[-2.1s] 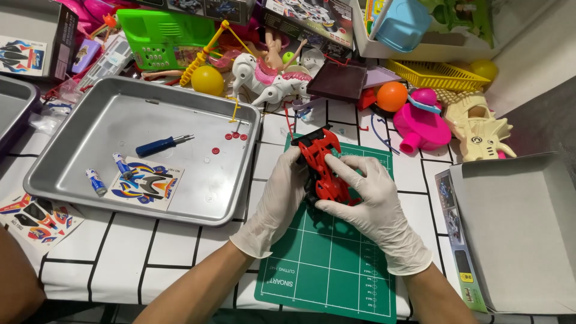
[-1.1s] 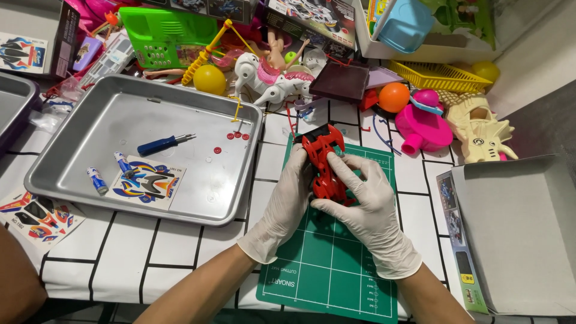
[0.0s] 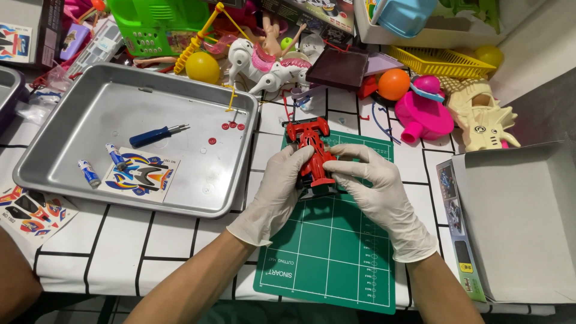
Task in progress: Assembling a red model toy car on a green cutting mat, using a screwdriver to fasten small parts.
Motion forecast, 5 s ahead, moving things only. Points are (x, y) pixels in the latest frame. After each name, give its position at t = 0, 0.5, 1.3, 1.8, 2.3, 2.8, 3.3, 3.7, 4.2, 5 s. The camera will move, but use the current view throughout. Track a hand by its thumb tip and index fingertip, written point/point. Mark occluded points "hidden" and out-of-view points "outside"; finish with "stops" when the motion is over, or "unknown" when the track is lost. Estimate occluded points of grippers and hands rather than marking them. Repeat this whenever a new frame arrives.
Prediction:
red model toy car: (311, 157) (300, 147) (297, 143) (298, 147) (301, 148) (301, 147) (300, 145) (299, 145) (300, 142) (306, 142)
left hand: (315, 147)/(316, 143) (307, 139)/(303, 132) (298, 133)/(292, 135) (305, 138)/(298, 137) (310, 139)/(300, 136) (312, 140)/(302, 135) (310, 140)/(299, 134) (308, 138)/(296, 132) (314, 136)/(296, 129) (331, 148)/(301, 123)
right hand: (332, 173)/(324, 161) (344, 170)/(338, 155) (346, 181)/(336, 169) (334, 167)/(331, 156) (334, 165)/(335, 165) (331, 167)/(334, 167) (331, 166)/(333, 166) (329, 163)/(332, 168) (335, 161)/(336, 166) (342, 164)/(342, 160)

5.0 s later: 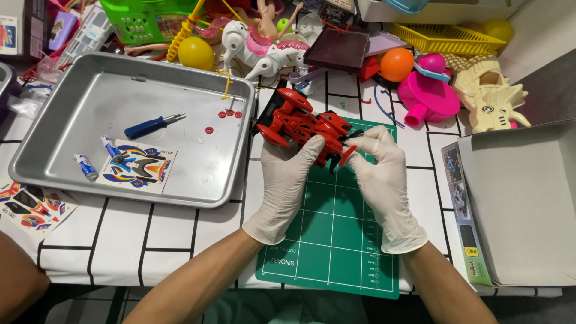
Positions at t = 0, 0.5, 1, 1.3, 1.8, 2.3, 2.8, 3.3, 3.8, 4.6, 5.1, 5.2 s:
red model toy car: (304, 128) (302, 127) (304, 127) (303, 126) (303, 127) (303, 126) (301, 126) (301, 126) (299, 126) (326, 142) (332, 149) (331, 149)
left hand: (330, 133)/(298, 108) (310, 121)/(293, 111) (310, 120)/(297, 112) (306, 119)/(296, 113) (303, 121)/(293, 114) (304, 120)/(293, 114) (303, 121)/(290, 114) (304, 119)/(293, 113) (303, 120)/(290, 113) (336, 143)/(325, 128) (343, 150)/(333, 133) (342, 151)/(332, 133)
right hand: (342, 150)/(342, 146) (337, 145)/(346, 139) (346, 140)/(347, 138) (342, 141)/(345, 137) (335, 150)/(342, 137) (334, 150)/(342, 137) (333, 149)/(341, 136) (332, 150)/(341, 137) (340, 147)/(350, 132) (382, 125)/(386, 114) (383, 124)/(377, 111) (385, 124)/(377, 114)

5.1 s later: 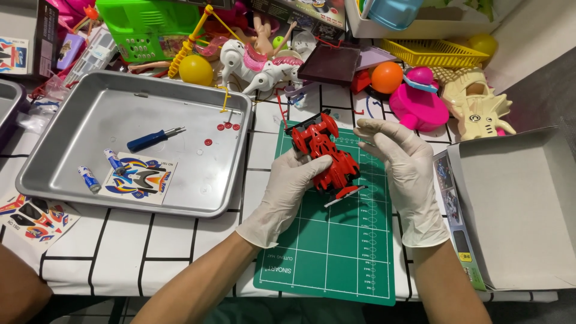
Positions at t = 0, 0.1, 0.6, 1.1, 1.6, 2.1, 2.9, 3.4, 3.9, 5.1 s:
red model toy car: (325, 157) (324, 158) (326, 157) (328, 160) (329, 162) (328, 161) (326, 158) (325, 159) (324, 159) (312, 159)
left hand: (335, 159)/(326, 142) (334, 159)/(326, 143) (336, 160)/(326, 141) (339, 162)/(330, 143) (340, 164)/(330, 145) (338, 163)/(329, 144) (336, 160)/(327, 142) (334, 152)/(332, 141) (330, 155)/(326, 139) (307, 148)/(310, 149)
right hand: (373, 133)/(366, 121) (374, 133)/(366, 124) (385, 131)/(379, 148) (378, 133)/(374, 135) (372, 135)/(372, 135) (365, 142)/(368, 139) (369, 142)/(365, 138) (380, 127)/(373, 140) (365, 144)/(376, 135) (350, 132)/(348, 117)

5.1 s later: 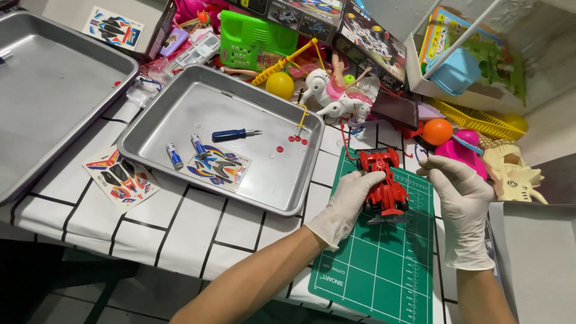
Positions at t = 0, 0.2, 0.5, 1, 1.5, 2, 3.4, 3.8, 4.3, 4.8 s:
red model toy car: (383, 184) (380, 185) (381, 166) (382, 160) (365, 178) (373, 175) stops
small red roller: (280, 148) (280, 148) (280, 148) (343, 173) (414, 200) (407, 203) (403, 206) stops
left hand: (383, 174)/(381, 176) (381, 174)/(378, 178) (382, 166)/(380, 169) (374, 169)/(371, 170) (367, 169)/(366, 168) (376, 162)/(374, 163) (377, 160)/(374, 164) stops
right hand: (432, 169)/(431, 156) (385, 161)/(381, 153) (292, 153)/(289, 151) (289, 151)/(281, 141) (413, 201)/(415, 188) (409, 209)/(407, 193) stops

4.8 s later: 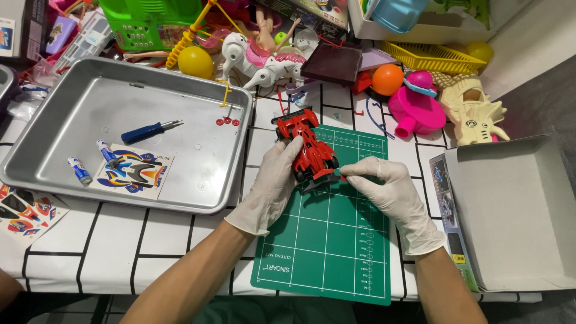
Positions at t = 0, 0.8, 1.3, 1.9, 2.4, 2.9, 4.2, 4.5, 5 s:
red model toy car: (308, 149) (310, 152) (329, 165) (329, 171) (328, 177) stops
small red roller: (344, 177) (342, 183) (347, 207) (352, 212) (355, 216) stops
small red roller: (220, 121) (220, 121) (220, 121) (220, 121) hidden hidden hidden (315, 210) (310, 211)
left hand: (303, 130)/(307, 134) (313, 141)/(312, 140) (335, 158)/(325, 151) (331, 168)/(319, 161) (263, 135)/(265, 131) (220, 120)/(223, 115) (260, 154)/(269, 139) (311, 210)/(322, 204) (306, 211)/(316, 205)
right hand: (347, 178)/(341, 167) (361, 163)/(357, 151) (340, 180)/(342, 159) (341, 174)/(341, 165) (341, 172)/(340, 166) (342, 172)/(339, 167) (348, 174)/(348, 166) stops

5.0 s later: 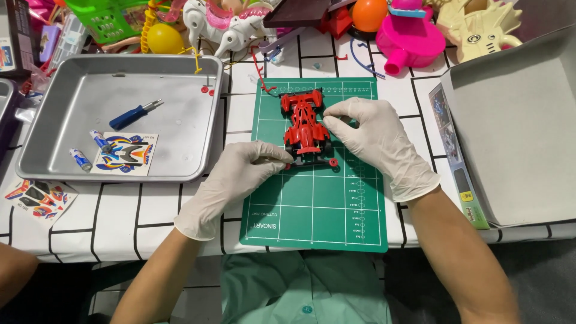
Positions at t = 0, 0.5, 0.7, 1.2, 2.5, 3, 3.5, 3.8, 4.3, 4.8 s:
small red roller: (204, 89) (204, 89) (204, 89) (204, 89) (204, 89) (204, 89) (207, 90) (242, 87) (320, 80) (321, 80)
left hand: (285, 166)/(293, 158) (286, 167)/(292, 160) (286, 168)/(292, 157) (285, 169)/(290, 161) (248, 141)/(253, 129) (199, 93)/(203, 86) (205, 93)/(209, 83) (209, 84)/(211, 70) (319, 82)/(321, 64) (292, 90)/(297, 82)
right hand: (326, 118)/(323, 113) (325, 119)/(323, 114) (325, 120)/(324, 115) (311, 140)/(305, 133) (291, 167)/(298, 160) (301, 148)/(301, 146) (317, 129)/(316, 130) (335, 105)/(335, 105) (318, 79)/(320, 76) (323, 80)/(321, 79)

